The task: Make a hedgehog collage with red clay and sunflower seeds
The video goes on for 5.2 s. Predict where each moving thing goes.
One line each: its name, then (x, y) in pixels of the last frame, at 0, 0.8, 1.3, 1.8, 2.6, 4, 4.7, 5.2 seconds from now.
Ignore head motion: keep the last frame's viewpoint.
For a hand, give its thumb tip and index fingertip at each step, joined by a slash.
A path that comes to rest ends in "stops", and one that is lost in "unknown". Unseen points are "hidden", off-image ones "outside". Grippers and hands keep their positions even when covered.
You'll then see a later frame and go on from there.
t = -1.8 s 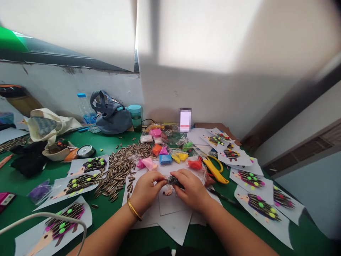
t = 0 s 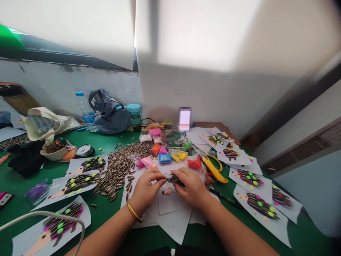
small plastic bag of dark clay: (175, 181) (176, 180) (178, 178) (177, 179) (176, 181) (177, 165) stops
left hand: (165, 179)/(166, 179) (164, 177)/(167, 176) (161, 173)/(161, 176) (164, 178)/(165, 174) (165, 179)/(164, 181) (168, 181)/(165, 182) (169, 180)/(169, 184) (167, 178)/(166, 186)
right hand: (176, 183)/(170, 173) (176, 184)/(170, 173) (178, 181)/(172, 170) (176, 183)/(171, 171) (175, 185)/(169, 174) (180, 169)/(175, 161) (175, 185)/(168, 175) (176, 186)/(167, 178)

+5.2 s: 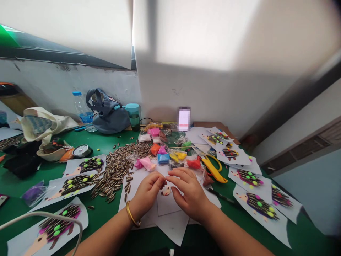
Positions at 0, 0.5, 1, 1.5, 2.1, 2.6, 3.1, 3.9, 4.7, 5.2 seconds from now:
paper sheet with hedgehog outline: (173, 196) (173, 196) (173, 196) (173, 196) (173, 196) (175, 196) (175, 196) (175, 199) (175, 198) (168, 187)
left hand: (165, 178)/(165, 187) (171, 185)/(171, 191) (169, 183)/(171, 191) (171, 186)/(169, 190) (159, 178)/(165, 173) (160, 186)/(167, 179) (161, 187)/(164, 181) (160, 186)/(163, 188) (158, 195)/(162, 196) (157, 185)/(152, 186)
right hand: (175, 187)/(165, 179) (170, 189)/(166, 186) (172, 188)/(168, 185) (169, 192)/(167, 184) (187, 169)/(185, 169) (182, 176)/(180, 177) (180, 177)/(179, 178) (178, 177)/(179, 177) (187, 169)/(183, 167) (188, 169)/(184, 167)

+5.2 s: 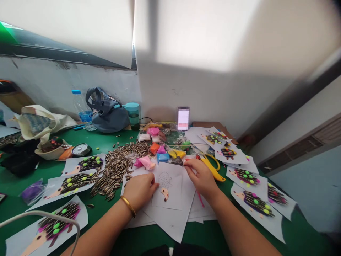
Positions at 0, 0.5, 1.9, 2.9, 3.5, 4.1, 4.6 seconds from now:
left hand: (156, 183)/(152, 185) (160, 199)/(165, 181) stops
right hand: (187, 167)/(184, 165) (183, 181)/(178, 181) (184, 183)/(180, 183) (184, 186)/(180, 188) (185, 184)/(182, 185) (177, 189)/(174, 189) (176, 190)/(175, 189)

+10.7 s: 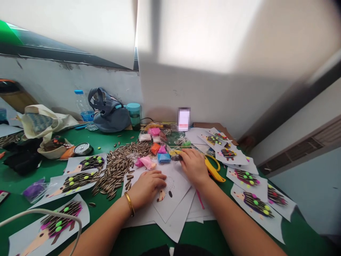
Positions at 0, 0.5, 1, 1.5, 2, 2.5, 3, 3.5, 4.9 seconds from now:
small plastic bag of dark clay: (177, 157) (173, 176) (173, 178) (172, 180) (173, 181) (174, 180) (174, 178) (184, 165) (184, 164)
small piece of dark clay: hidden hidden hidden hidden hidden hidden hidden (163, 175) (170, 182)
left hand: (158, 186)/(168, 187) (165, 179)/(168, 175) (163, 180)/(168, 175) (162, 178)/(163, 181) (164, 181)/(162, 183) (164, 180)/(161, 186) (164, 178)/(162, 182) (163, 177)/(163, 174) (170, 184)/(171, 187)
right hand: (183, 160)/(179, 154) (177, 182)/(173, 174) (176, 183)/(173, 177) (175, 183)/(172, 178) (175, 184)/(172, 179) (176, 183)/(174, 178) (177, 182)/(174, 177) (184, 168)/(185, 161) (174, 186)/(170, 184)

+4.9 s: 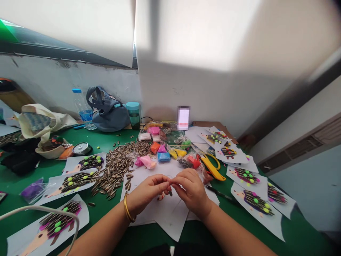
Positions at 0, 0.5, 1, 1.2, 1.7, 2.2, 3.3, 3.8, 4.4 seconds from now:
small plastic bag of dark clay: (184, 164) (184, 163) (175, 178) (175, 181) (178, 175) (176, 178) (185, 164) stops
small piece of dark clay: (170, 181) (167, 182) (166, 179) (165, 177) (164, 174) (164, 176) hidden hidden hidden
left hand: (170, 184)/(171, 186) (170, 183)/(166, 182) (164, 178)/(167, 175) (165, 180)/(168, 176) (162, 175)/(163, 179) (163, 176)/(164, 178) (171, 185)/(169, 188) (173, 188)/(167, 200) (158, 183)/(170, 176)
right hand: (174, 185)/(170, 183) (185, 165)/(185, 160) (176, 182)/(172, 177) (176, 184)/(172, 180) (179, 178)/(176, 175) (176, 181)/(173, 177) (168, 190)/(164, 181) (167, 192)/(167, 191) (177, 180)/(175, 179)

